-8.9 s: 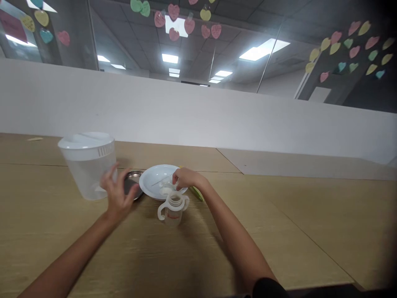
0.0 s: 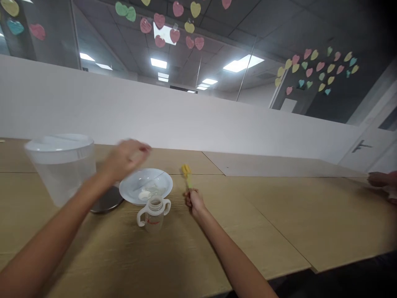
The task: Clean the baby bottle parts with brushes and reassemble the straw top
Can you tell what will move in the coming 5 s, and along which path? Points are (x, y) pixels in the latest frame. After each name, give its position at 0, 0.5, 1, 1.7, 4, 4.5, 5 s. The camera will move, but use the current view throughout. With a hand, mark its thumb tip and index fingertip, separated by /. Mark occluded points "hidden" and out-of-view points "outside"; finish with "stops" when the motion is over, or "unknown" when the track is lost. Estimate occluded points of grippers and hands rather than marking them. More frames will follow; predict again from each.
yellow sponge brush with green handle: (188, 182) (182, 180) (180, 174) (167, 174) (165, 173) (166, 173) (170, 171)
clear dome bottle cap: hidden hidden hidden (150, 185) (150, 185) (150, 185) (152, 177)
right hand: (186, 185)/(185, 192) (185, 192)/(182, 190) (184, 188)/(179, 190) (176, 193)/(171, 194) (177, 190)/(173, 187) (177, 190)/(173, 187) (180, 188)/(176, 186)

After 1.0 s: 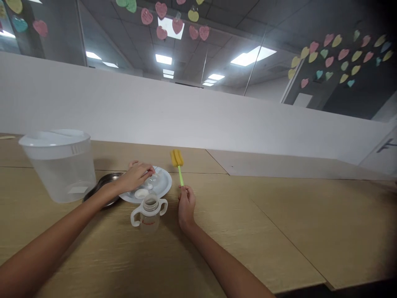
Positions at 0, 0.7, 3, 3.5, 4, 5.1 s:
yellow sponge brush with green handle: (180, 171) (166, 172) (164, 170) (165, 170) (170, 168) (163, 171)
clear dome bottle cap: hidden (147, 183) (147, 183) (147, 183) (149, 175) (146, 156)
left hand: (152, 171)/(153, 175) (146, 154)/(149, 157) unknown
right hand: (183, 187)/(179, 189) (173, 192)/(169, 192) (175, 189)/(171, 186) (175, 188)/(171, 186) (178, 187)/(174, 185) (173, 192)/(170, 186)

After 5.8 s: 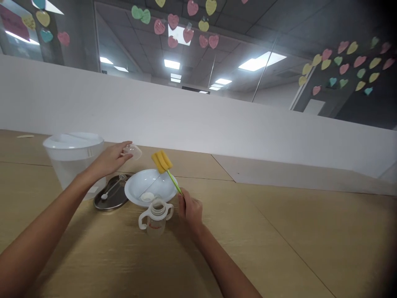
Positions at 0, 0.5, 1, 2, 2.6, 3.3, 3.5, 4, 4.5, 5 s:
white screw collar ring: (148, 197) (148, 197) (148, 197) (148, 197) (148, 197) (148, 197) (148, 197) (148, 178) (147, 156) (147, 154)
clear dome bottle cap: (134, 152) (125, 173) hidden hidden hidden hidden hidden hidden hidden hidden
clear silicone nipple: (156, 186) (156, 186) (156, 186) (158, 181) (150, 156) (119, 197) stops
left hand: (132, 153)/(133, 142) (120, 174)/(128, 168) unknown

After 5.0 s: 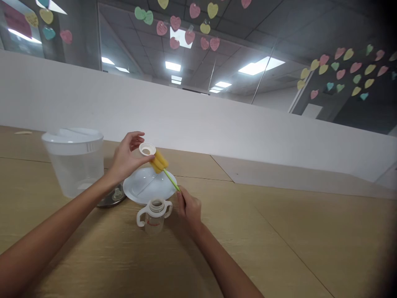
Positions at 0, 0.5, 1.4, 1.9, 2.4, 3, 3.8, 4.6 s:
white screw collar ring: (147, 150) (147, 153) (114, 186) (112, 191) (113, 194) stops
left hand: (154, 155)/(144, 134) (154, 156)/(149, 147) (119, 191)/(119, 183) (118, 194)/(119, 190) (119, 197)/(122, 191) (117, 197)/(121, 192) unknown

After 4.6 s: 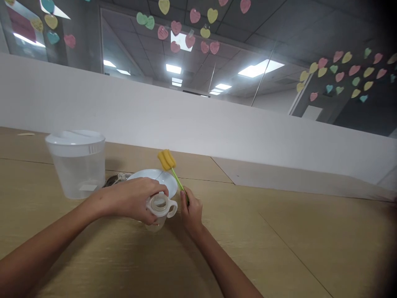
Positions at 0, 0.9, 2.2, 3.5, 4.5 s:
clear baby bottle with white handles: (158, 211) (145, 163) (148, 162) (135, 153) (168, 209)
yellow sponge brush with green handle: (174, 172) (170, 173) (166, 187) (165, 181) (181, 172)
left hand: (154, 218)/(163, 204) (148, 169)/(154, 153) (155, 168)/(161, 164) (138, 158)/(152, 154) (171, 209)/(181, 181)
right hand: (183, 192)/(179, 189) (180, 197)/(177, 188) (176, 199)/(173, 195) (178, 198)/(175, 194) (189, 188)/(185, 188)

